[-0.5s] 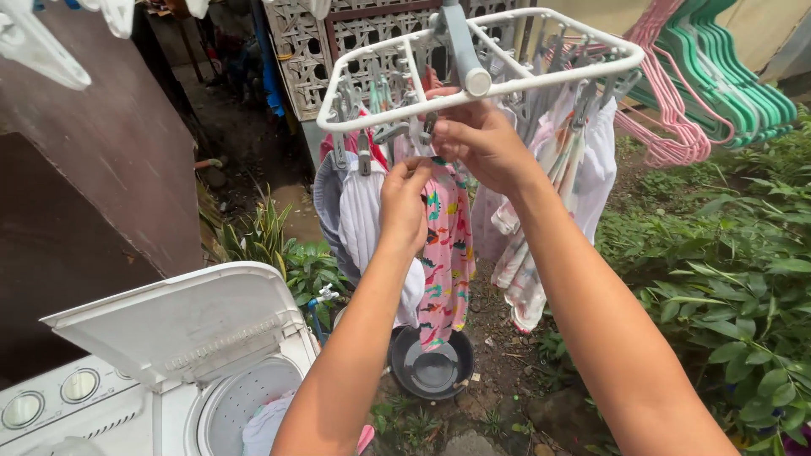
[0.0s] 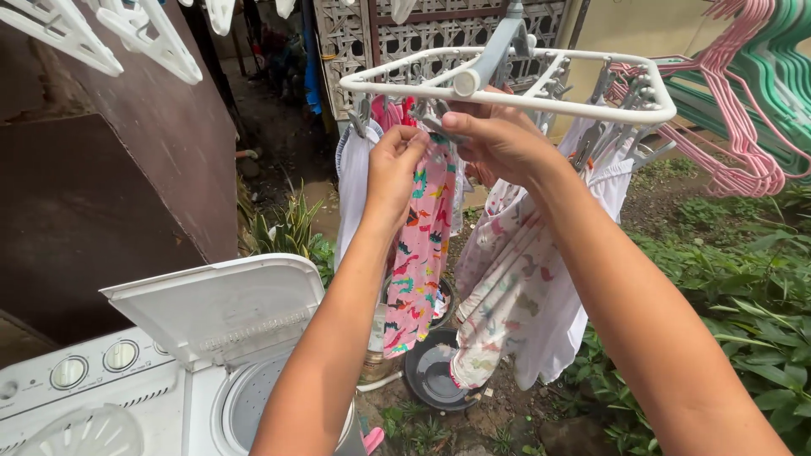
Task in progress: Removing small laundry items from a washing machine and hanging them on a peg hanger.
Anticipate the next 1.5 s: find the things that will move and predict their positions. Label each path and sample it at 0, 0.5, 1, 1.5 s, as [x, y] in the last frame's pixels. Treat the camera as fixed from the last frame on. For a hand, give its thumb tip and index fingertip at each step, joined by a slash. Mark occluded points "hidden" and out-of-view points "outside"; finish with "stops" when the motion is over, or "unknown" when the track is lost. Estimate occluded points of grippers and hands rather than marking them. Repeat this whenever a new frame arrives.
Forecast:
pink dinosaur-print garment: [419, 244] [437, 248] [419, 288] [451, 253]
white peg hanger with grey clips: [501, 76] [516, 76] stops
left hand: [423, 137]/[426, 139] [442, 145]/[436, 135] [443, 197]/[443, 198] [424, 163]/[422, 155]
right hand: [450, 122]/[451, 110] [450, 129]/[446, 116] [447, 144]/[447, 135] [458, 126]/[447, 132]

